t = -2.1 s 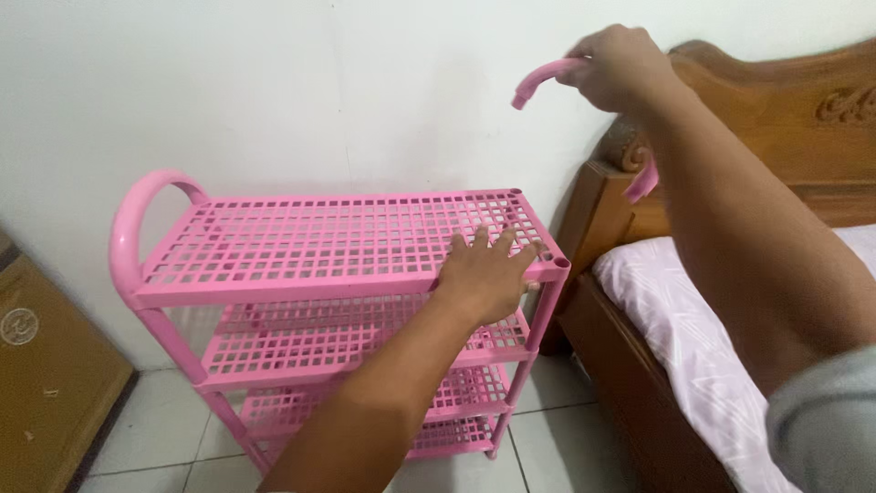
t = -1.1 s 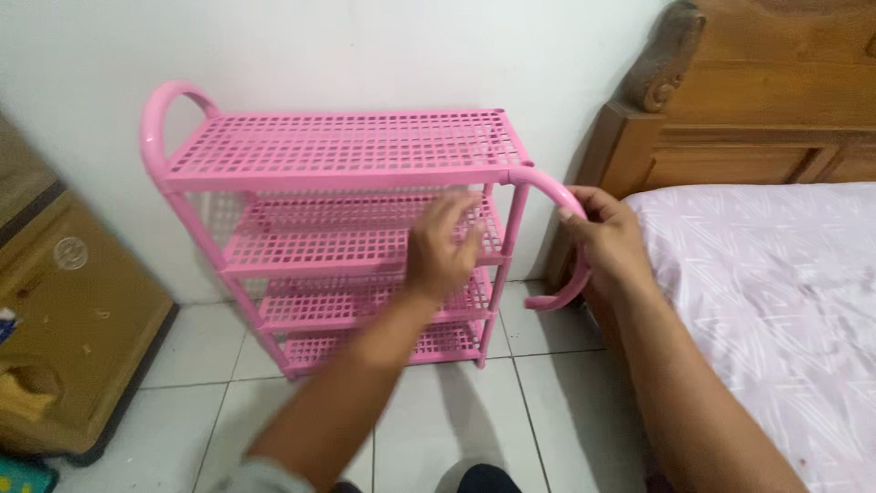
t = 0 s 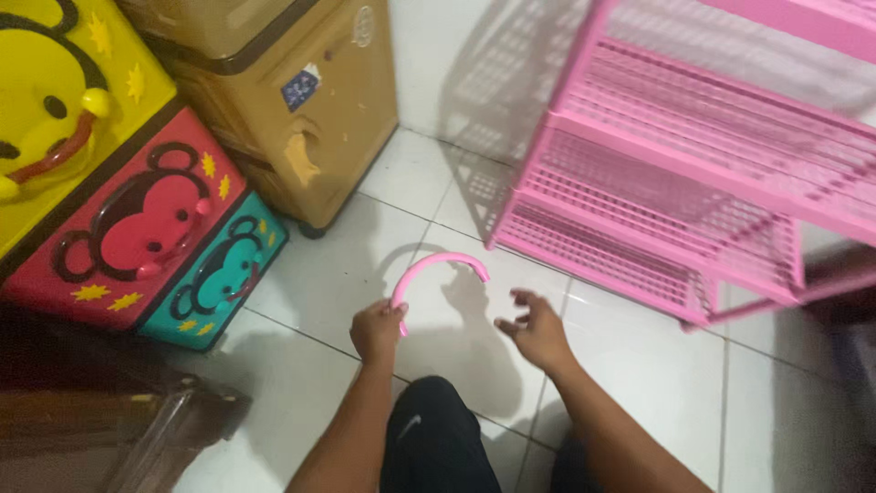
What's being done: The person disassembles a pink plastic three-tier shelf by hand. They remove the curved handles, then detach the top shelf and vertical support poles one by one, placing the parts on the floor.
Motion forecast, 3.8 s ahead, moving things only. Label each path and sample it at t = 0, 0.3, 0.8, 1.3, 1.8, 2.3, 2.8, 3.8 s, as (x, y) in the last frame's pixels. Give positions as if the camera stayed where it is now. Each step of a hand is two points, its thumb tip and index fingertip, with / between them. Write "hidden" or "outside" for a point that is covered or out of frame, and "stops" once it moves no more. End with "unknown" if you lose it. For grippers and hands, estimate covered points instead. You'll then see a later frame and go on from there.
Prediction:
pink curved handle: (422, 263) (403, 276) (401, 271) (392, 252) stops
left hand: (408, 307)/(399, 305) (414, 310)/(406, 314) (413, 311)/(403, 312) (492, 167)/(479, 149) outside outside outside outside
right hand: (498, 323)/(514, 295) (447, 346)/(451, 327) (445, 343)/(449, 324) (514, 205)/(523, 175) outside outside outside outside

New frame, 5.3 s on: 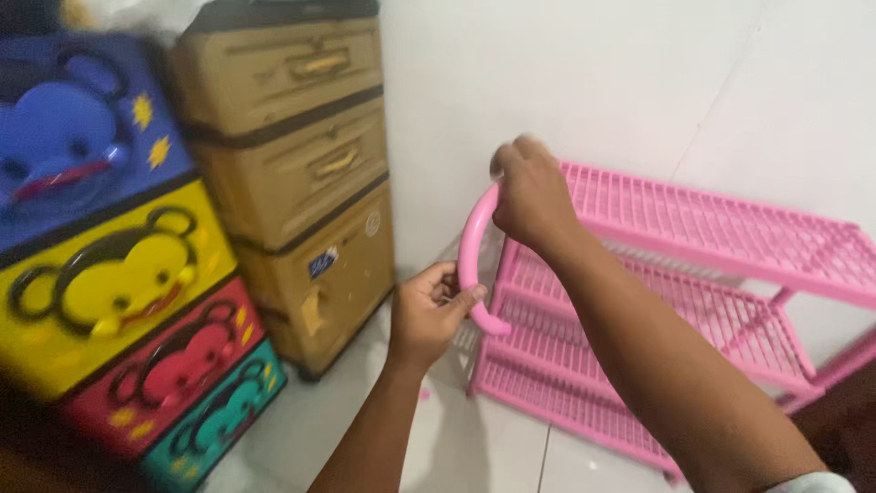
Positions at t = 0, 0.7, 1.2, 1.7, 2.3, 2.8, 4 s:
pink curved handle: hidden (377, 426) (388, 436) (384, 432) (378, 409) stops
pink curved handle: (474, 233) (422, 417) (428, 458) (427, 458) (427, 431) stops
pink lattice shelf panel: (705, 230) (705, 230) (705, 230) (705, 230) (705, 230) (705, 230) (709, 264)
left hand: (477, 288)/(473, 272) (424, 452)/(423, 445) (383, 492)/(388, 466) (383, 489)/(385, 460) (468, 404)/(462, 374) (802, 380)/(768, 348) (865, 332)/(858, 329)
right hand: (501, 186)/(496, 168) outside/(433, 480) outside outside (526, 445)/(548, 411) outside outside

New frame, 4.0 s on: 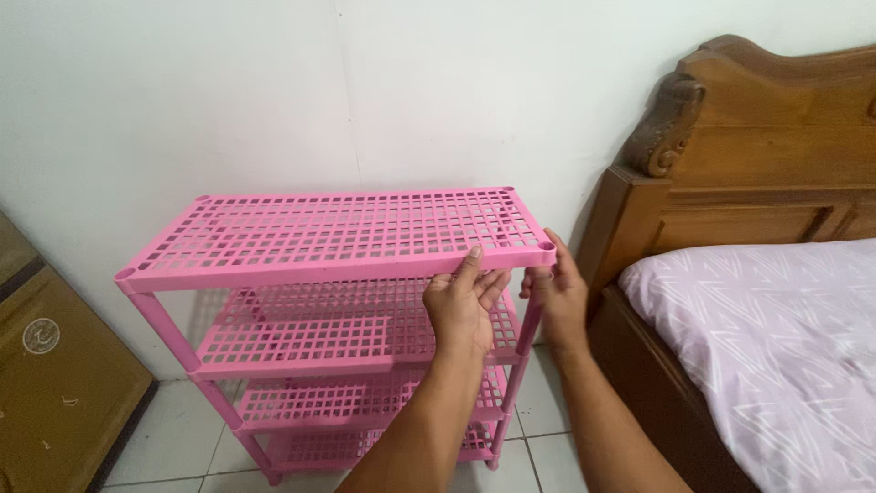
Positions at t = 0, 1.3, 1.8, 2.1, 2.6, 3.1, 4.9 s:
pink lattice shelf panel: (349, 236) (357, 256) (329, 218) (329, 218) (336, 213) (342, 213) (316, 149)
left hand: (474, 249)/(477, 247) (459, 231)/(468, 226) (317, 307)/(322, 299) (136, 295)/(106, 290) (136, 273)/(157, 270) (124, 266)/(157, 278) outside/(65, 158)
right hand: (546, 260)/(544, 236) (520, 230)/(526, 212) (448, 152)/(446, 112) (177, 269)/(161, 211) (182, 263)/(168, 233) (188, 244)/(175, 232) (127, 149)/(108, 149)

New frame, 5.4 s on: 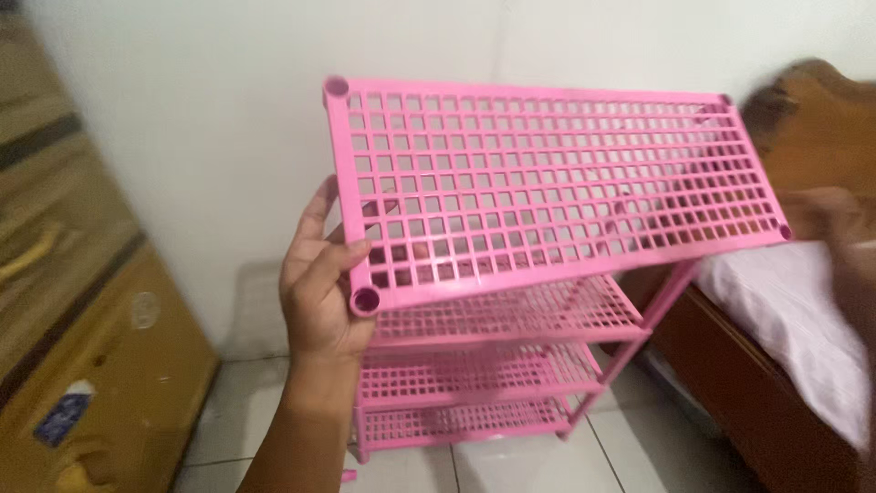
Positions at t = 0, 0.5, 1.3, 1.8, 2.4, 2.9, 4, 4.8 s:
pink lattice shelf panel: (554, 189) outside outside outside outside stops
pink straight support pole: (671, 292) (671, 292) (671, 292) (671, 292) (671, 292) (671, 292) (676, 316) (676, 317)
left hand: (360, 245)/(346, 176) (651, 440)/(678, 367) outside outside outside outside (632, 386)/(638, 352) (628, 356)/(625, 328)

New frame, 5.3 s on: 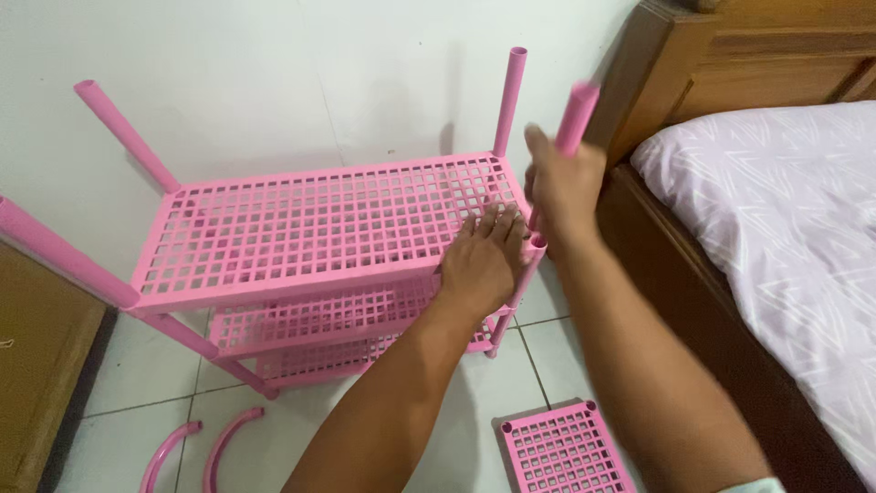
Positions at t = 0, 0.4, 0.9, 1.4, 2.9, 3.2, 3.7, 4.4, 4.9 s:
pink straight support pole: (561, 157) (492, 165) outside outside hidden hidden hidden hidden hidden
pink straight support pole: (509, 103) (509, 103) (509, 103) (509, 103) (509, 103) (509, 103) (502, 100) (502, 105) (465, 45)
left hand: (518, 252)/(514, 216) (457, 233)/(470, 207) (161, 470)/(168, 457) outside (399, 277)/(386, 256) (495, 201)/(469, 161) (507, 192)/(483, 155) (508, 197)/(479, 159) (470, 165)/(468, 158)
right hand: (535, 128)/(537, 162) (491, 173)/(476, 151) (246, 466)/(246, 447) outside (507, 209)/(522, 190) (504, 125)/(520, 102) (477, 95)/(484, 125) (477, 108)/(487, 122) (461, 93)/(452, 72)

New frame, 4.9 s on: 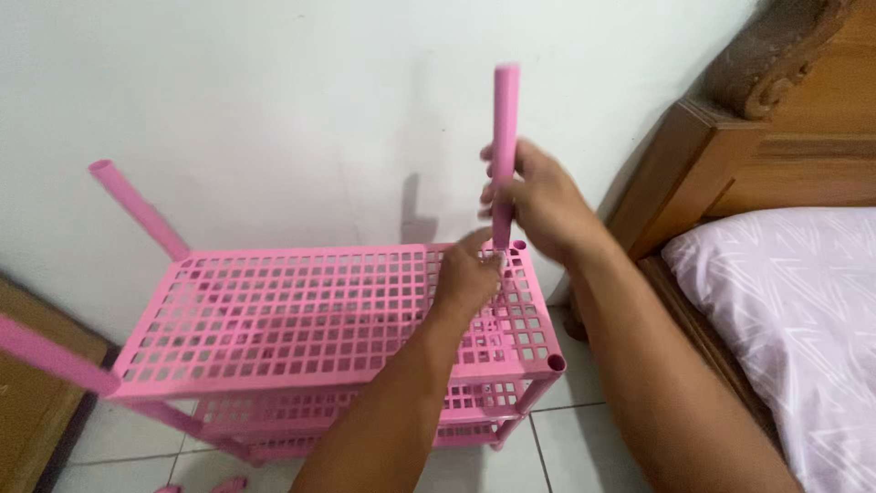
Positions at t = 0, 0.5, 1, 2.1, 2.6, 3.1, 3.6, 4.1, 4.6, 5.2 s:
pink straight support pole: (504, 157) (215, 462) outside outside stops
pink straight support pole: (52, 356) (52, 356) (52, 356) (52, 356) (52, 356) (54, 323) outside outside outside outside
left hand: (500, 251)/(498, 240) outside outside outside (123, 363)/(83, 341) (90, 347)/(121, 318) (151, 349)/(133, 321) outside outside outside
right hand: (495, 187)/(488, 164) outside outside outside (33, 368)/(39, 317) outside/(17, 340) outside outside outside outside

